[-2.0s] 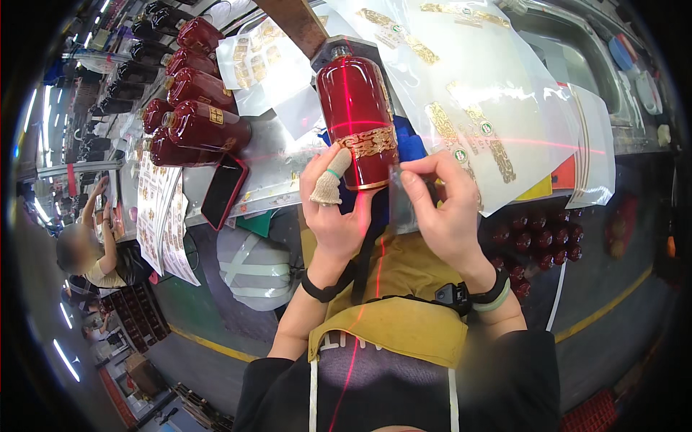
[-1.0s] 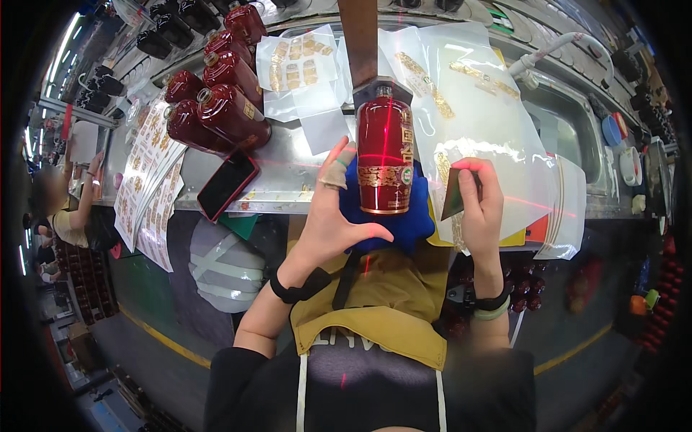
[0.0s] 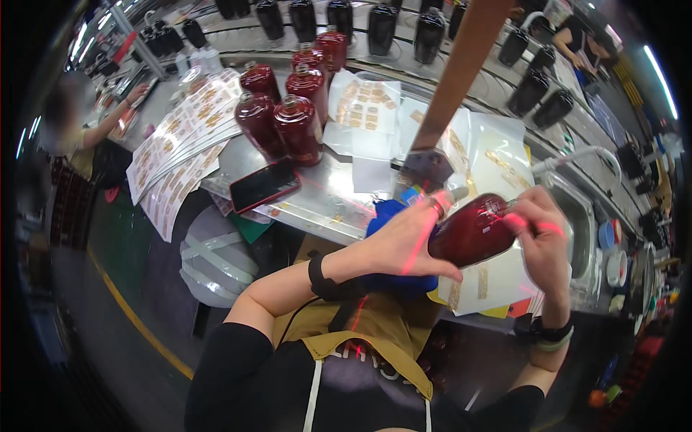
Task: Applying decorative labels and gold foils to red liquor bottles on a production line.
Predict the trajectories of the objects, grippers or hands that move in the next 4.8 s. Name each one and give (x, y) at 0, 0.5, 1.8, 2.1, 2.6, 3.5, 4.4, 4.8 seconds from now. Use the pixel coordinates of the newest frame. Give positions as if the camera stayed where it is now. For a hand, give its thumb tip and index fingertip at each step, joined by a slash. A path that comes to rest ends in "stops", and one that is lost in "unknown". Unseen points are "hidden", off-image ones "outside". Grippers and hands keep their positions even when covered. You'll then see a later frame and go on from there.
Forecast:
red liquor bottle with gold label: (474, 230) (524, 131) (512, 137) stops
red liquor bottle with gold label: (298, 130) (297, 122) (419, 215) (413, 210) (414, 211) (418, 212) stops
small dark scraper card: hidden hidden hidden (468, 265) (480, 273) (501, 287) (440, 282) (440, 278)
thin gold foil strip: hidden hidden hidden hidden hidden (480, 264) (405, 265) (404, 259)
left hand: (453, 266)/(454, 191) (322, 131)/(279, 103) (403, 167)/(416, 183) (394, 213)/(395, 182) (394, 257)/(402, 218) (398, 255)/(400, 214) (395, 261)/(392, 240) (390, 252)/(381, 218)
right hand: (509, 216)/(513, 215) (540, 109)/(544, 112) (401, 269)/(453, 207) (446, 265)/(470, 230) (551, 262)/(556, 251) (493, 274)/(495, 258) (417, 267)/(424, 269) (417, 262)/(425, 267)

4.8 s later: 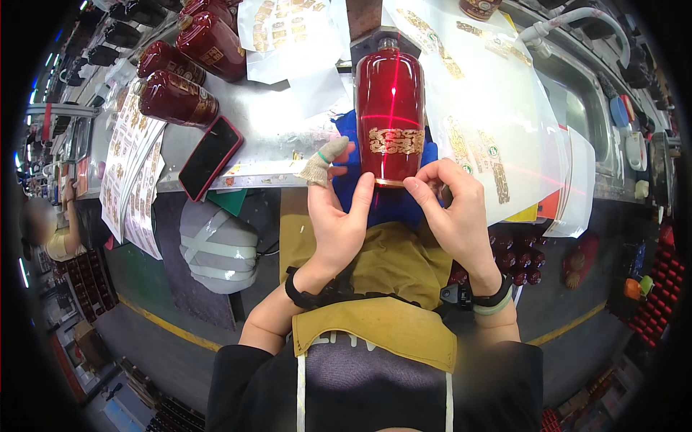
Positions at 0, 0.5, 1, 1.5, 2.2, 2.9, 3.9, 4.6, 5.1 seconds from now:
small dark scraper card: (444, 195) (445, 194) (445, 195) (446, 196) (459, 194) (465, 191) (461, 192) stops
thin gold foil strip: (389, 183) (391, 184) (391, 185) (388, 184) (403, 185) stops
left hand: (370, 178)/(342, 140) (370, 178)/(349, 137) (369, 177)/(349, 137) (365, 179)/(346, 139) (377, 185)/(377, 177) (376, 184)/(381, 177) (381, 176)/(382, 174) (384, 186)/(395, 174) (379, 184)/(386, 176)
right hand: (408, 183)/(421, 185) (408, 183)/(421, 185) (409, 182)/(421, 185) (408, 183)/(421, 186) (425, 185)/(432, 182) (430, 182)/(438, 183) (427, 181)/(435, 182) stops

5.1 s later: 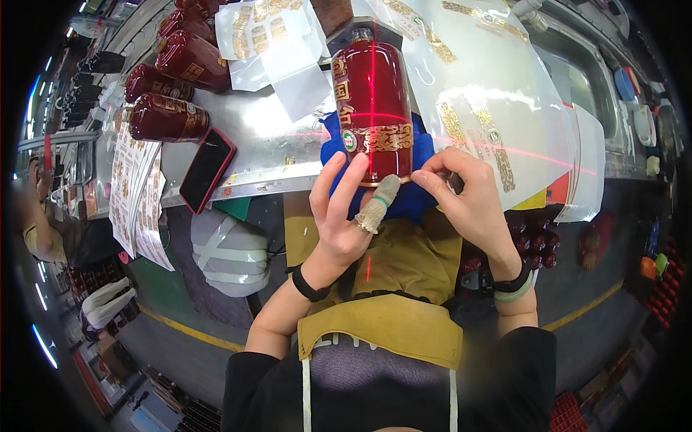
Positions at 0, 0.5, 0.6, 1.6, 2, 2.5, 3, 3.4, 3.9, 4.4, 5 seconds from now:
small dark scraper card: (455, 184) (453, 186) (454, 184) (452, 184) (454, 190) (471, 195) (483, 189) (473, 187) (461, 186) (449, 189) (447, 187)
left hand: (372, 183)/(376, 175) (359, 187)/(361, 178) (364, 185)/(370, 179) (373, 177)/(371, 173) (364, 180)/(359, 169) (372, 183)/(359, 167) (368, 181)/(360, 168) (372, 177)/(366, 171) (361, 184)/(359, 172) (363, 178)/(364, 173) (369, 185)/(377, 177)
right hand: (416, 175)/(427, 175) (414, 178)/(425, 177) (416, 177)/(426, 176) (413, 175)/(424, 175) (413, 180)/(423, 179) (425, 186)/(435, 186) (445, 179)/(456, 182) (435, 177)/(446, 179) (423, 178)/(436, 179) (410, 178)/(423, 177) (409, 177)/(421, 177)

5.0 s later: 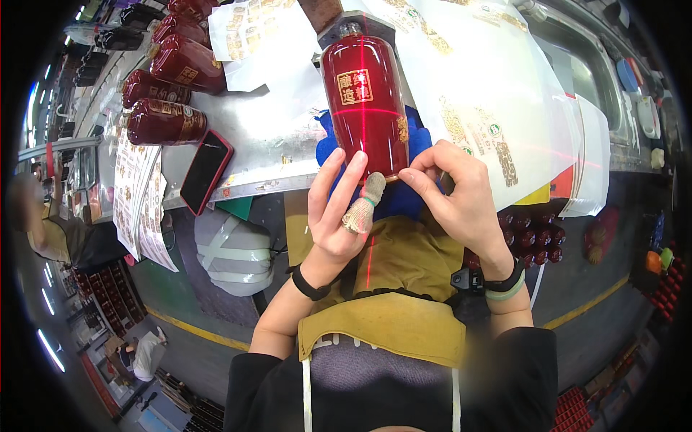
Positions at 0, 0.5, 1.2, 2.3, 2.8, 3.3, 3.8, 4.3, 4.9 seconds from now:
small dark scraper card: (446, 183) (433, 174) (435, 171) (434, 172) (444, 173) (423, 196) (413, 198) (415, 193) (409, 198)
left hand: (366, 182)/(373, 174) (362, 174)/(356, 165) (365, 175)/(359, 168) (362, 178)/(363, 166) (364, 183)/(371, 171) (369, 181)/(365, 156) (364, 172)/(357, 137) (368, 177)/(364, 145) (376, 171)/(383, 132)
right hand: (406, 174)/(418, 173) (395, 169)/(409, 159) (397, 167)/(406, 160) (397, 165)/(406, 162) (408, 166)/(412, 159) (428, 167)/(425, 161) (416, 169)/(416, 165) (421, 164)/(420, 160) (414, 169)/(413, 166)

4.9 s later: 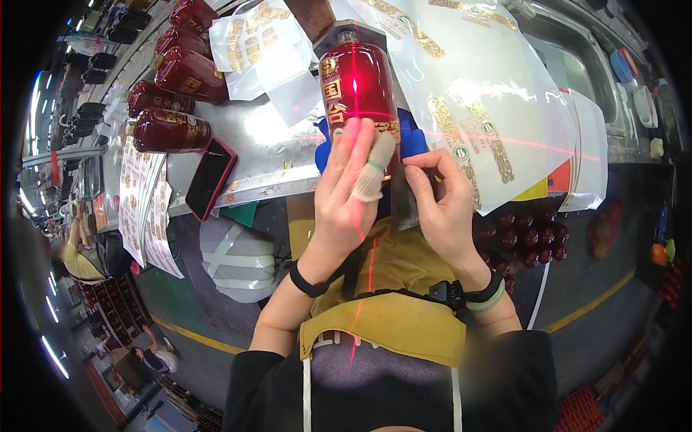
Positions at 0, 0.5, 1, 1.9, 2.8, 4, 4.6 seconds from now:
red liquor bottle with gold label: (359, 110) (357, 111) (365, 110) (442, 167) outside outside outside
red liquor bottle with gold label: (171, 132) (171, 132) (171, 132) (171, 132) (171, 132) (372, 109) (357, 114)
left hand: (374, 173)/(378, 134) (365, 173)/(343, 131) (362, 185)/(334, 137) (454, 216)/(436, 133) (180, 129)/(134, 152) (358, 78)/(343, 93) (378, 203)/(321, 115)
right hand: (410, 169)/(409, 166) (420, 163)/(421, 160) (420, 171)/(420, 167) (474, 122)/(487, 122) outside (375, 186)/(399, 88) (572, 107)/(576, 90)

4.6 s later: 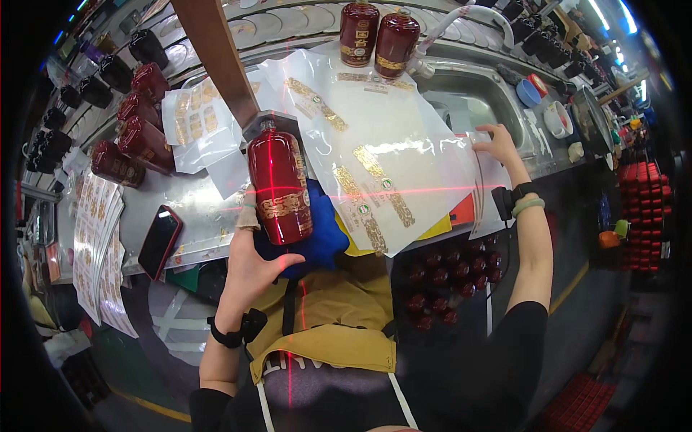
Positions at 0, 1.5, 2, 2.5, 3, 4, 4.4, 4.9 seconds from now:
thin gold foil strip: hidden hidden (300, 262) (295, 237) (297, 238) (302, 237) stops
left hand: (300, 258)/(249, 188) (296, 231)/(257, 184) (293, 264)/(279, 236) (280, 237)/(263, 217) (279, 234)/(261, 206) (284, 235)/(261, 207) stops
right hand: (476, 146)/(479, 130) (446, 174)/(439, 162) (309, 266)/(312, 253) (313, 236)/(324, 235) (315, 234)/(323, 234) (316, 232)/(324, 235) (317, 233)/(325, 236) (320, 231)/(328, 232)

